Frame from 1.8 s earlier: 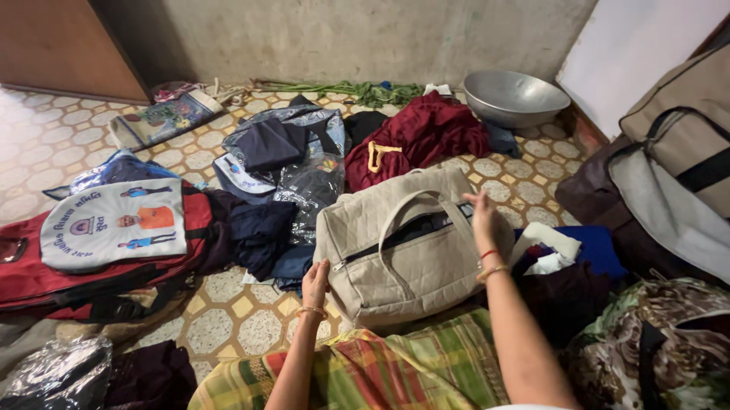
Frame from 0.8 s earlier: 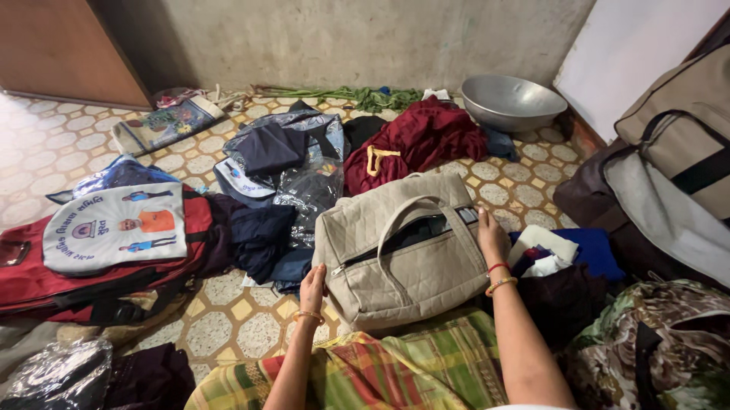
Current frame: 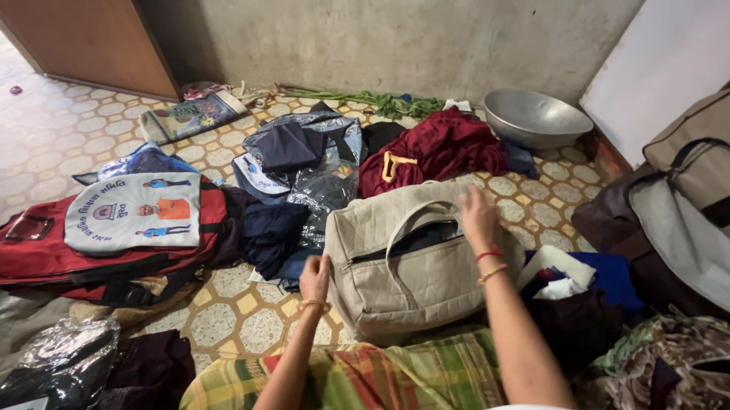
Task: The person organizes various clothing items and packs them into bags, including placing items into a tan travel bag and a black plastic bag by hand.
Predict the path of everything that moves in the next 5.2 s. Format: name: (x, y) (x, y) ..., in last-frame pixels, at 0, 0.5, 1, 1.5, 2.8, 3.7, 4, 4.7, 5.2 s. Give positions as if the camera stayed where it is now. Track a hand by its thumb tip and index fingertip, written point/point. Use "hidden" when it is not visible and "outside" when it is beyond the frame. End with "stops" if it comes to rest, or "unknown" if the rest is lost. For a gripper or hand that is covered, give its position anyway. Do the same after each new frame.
left hand: (325, 256)/(324, 262) (350, 218)/(349, 218) (343, 216)/(343, 214) (288, 233)/(283, 236) (286, 252)/(284, 244) (332, 251)/(337, 241) (335, 251)/(339, 240) stops
right hand: (463, 196)/(470, 188) (442, 205)/(447, 196) stops

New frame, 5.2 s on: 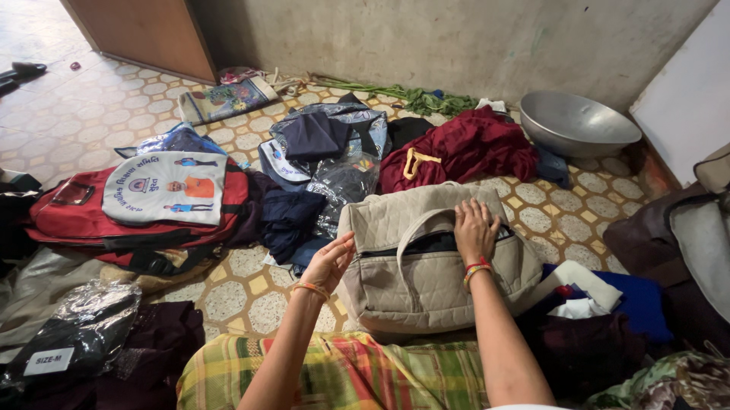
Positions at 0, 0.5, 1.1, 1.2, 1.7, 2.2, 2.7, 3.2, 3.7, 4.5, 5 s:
left hand: (347, 244)/(351, 234) (346, 245)/(351, 236) (345, 245)/(351, 236) (345, 245)/(350, 236) (345, 246)/(350, 237) (347, 246)/(353, 237) (342, 247)/(346, 234) (329, 252)/(330, 247) (381, 276)/(375, 253) (381, 276)/(371, 248) (391, 246)/(388, 233)

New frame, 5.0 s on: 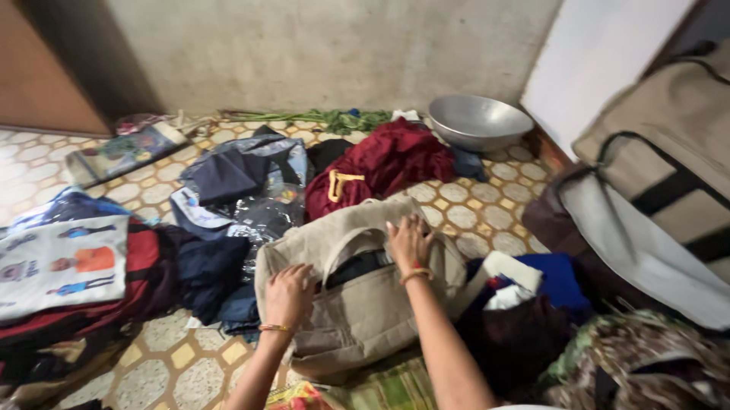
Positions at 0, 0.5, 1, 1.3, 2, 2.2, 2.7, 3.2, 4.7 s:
tan quilted travel bag: (358, 282) (361, 281) (362, 281) (360, 281) (347, 284) (359, 275) (359, 268) (359, 268) (378, 270)
crumpled navy garment: (211, 273) (211, 273) (211, 273) (211, 273) (211, 273) (211, 273) (211, 273) (134, 314) (121, 359)
folded blue jeans: (240, 307) (240, 307) (240, 307) (240, 307) (240, 307) (240, 307) (240, 307) (240, 307) (190, 326)
left hand: (313, 279)/(309, 266) (318, 285)/(306, 258) (307, 312)/(301, 292) (298, 327)/(298, 308) (235, 315)/(231, 302) (215, 300)/(203, 287) (226, 272)/(226, 247) (160, 320)/(158, 319) (208, 317)/(210, 320)
right hand: (389, 223)/(404, 219) (389, 221)/(403, 213) (398, 228)/(411, 218) (398, 256)/(397, 249) (316, 255)/(327, 220) (323, 245)/(332, 216) (326, 240)/(331, 219) (328, 238)/(333, 217) (310, 316)/(293, 297)

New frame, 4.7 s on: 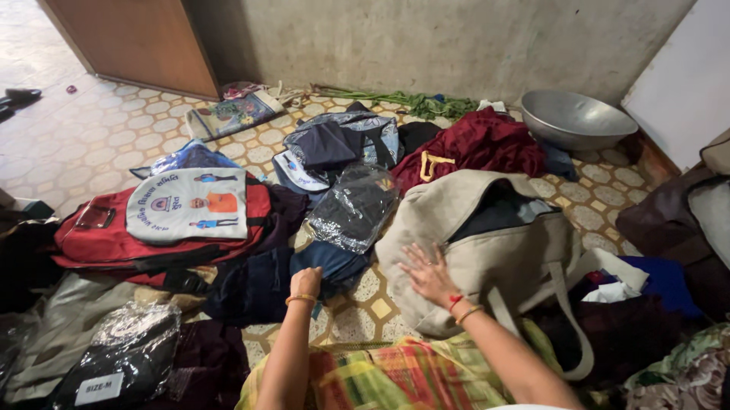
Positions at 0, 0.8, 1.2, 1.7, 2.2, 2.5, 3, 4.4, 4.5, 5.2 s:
tan quilted travel bag: (479, 251) (500, 242) stops
folded blue jeans: (331, 266) (325, 260) (352, 241) stops
dark garment in clear plastic bag: (354, 208) (354, 208) (354, 209) (354, 210) (260, 260) (263, 258) (260, 262) (283, 272) stops
left hand: (319, 270)/(319, 273) (351, 274)/(342, 273) (331, 232)/(329, 242) (334, 219)/(334, 222) (189, 276)/(181, 287) (237, 239)/(225, 234) (340, 232)/(343, 214) (316, 266)/(311, 265) (316, 264)/(312, 264) (317, 257)/(315, 259)
right hand: (411, 283)/(399, 263) (454, 189)/(458, 186) (452, 211)/(462, 192) (451, 209)/(461, 192) (453, 210)/(461, 194) (452, 212)/(460, 197) (454, 210)/(462, 194) (372, 268)/(393, 257) (371, 267)/(387, 258) (357, 259)/(353, 257)

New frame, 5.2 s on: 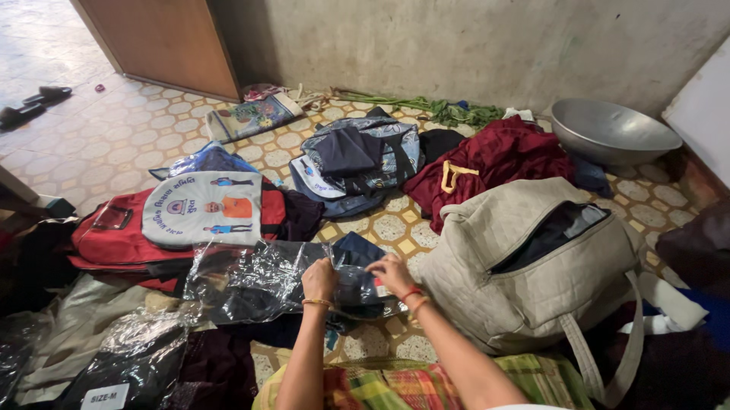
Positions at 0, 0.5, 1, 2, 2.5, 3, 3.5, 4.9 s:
dark garment in clear plastic bag: (291, 281) (292, 275) (303, 285) (308, 351) (243, 324) (252, 319) (269, 314) (455, 266)
left hand: (331, 268)/(329, 270) (335, 265)/(328, 266) (332, 250)/(331, 253) (301, 282)/(303, 284) (271, 282)/(277, 273) (275, 286)/(280, 274) (270, 282)/(276, 269) (398, 151)/(400, 137)
right hand: (373, 272)/(369, 270) (380, 265)/(390, 269) (385, 257)/(388, 251) (331, 267)/(355, 235) (310, 287)/(306, 275) (326, 266)/(310, 274) (341, 287)/(339, 282) (424, 210)/(414, 217)

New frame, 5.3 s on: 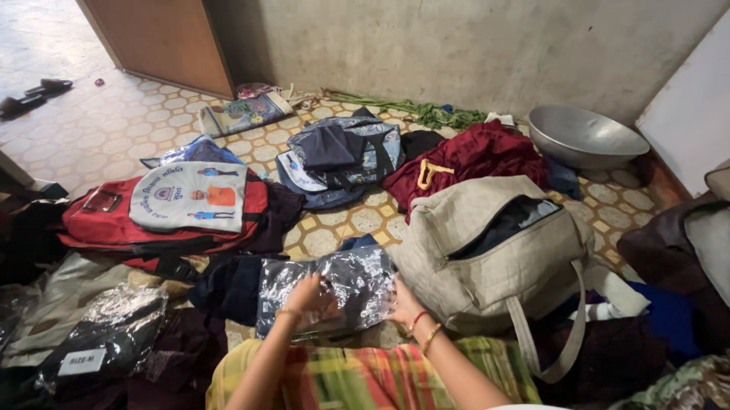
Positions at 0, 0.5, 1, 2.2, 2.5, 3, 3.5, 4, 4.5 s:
dark garment in clear plastic bag: (328, 294) (313, 279) (326, 257) (335, 200) stops
folded navy cloth: (331, 148) (331, 148) (331, 148) (331, 148) (363, 185) (367, 190) (333, 258) (429, 246) (503, 225)
blue backpack with white flap: (308, 184) (308, 184) (308, 184) (358, 226) (366, 227) stops
blue-grey patterned bag: (373, 146) (373, 146) (373, 146) (362, 148) (355, 168) stops
left hand: (334, 298)/(321, 279) (340, 278)/(325, 259) (326, 240)/(316, 231) (372, 263)/(370, 262) (347, 189)/(325, 187) (359, 182)/(358, 186) (319, 249)/(320, 246) (374, 224)/(382, 229) (353, 283)/(369, 262)
right hand: (395, 270)/(384, 282) (351, 275)/(358, 269) (371, 276)/(376, 259) (374, 289)/(379, 269) (376, 289)/(380, 272) (378, 288)/(382, 273) (370, 286)/(369, 280) (470, 270)/(456, 244) (523, 234)/(521, 229)

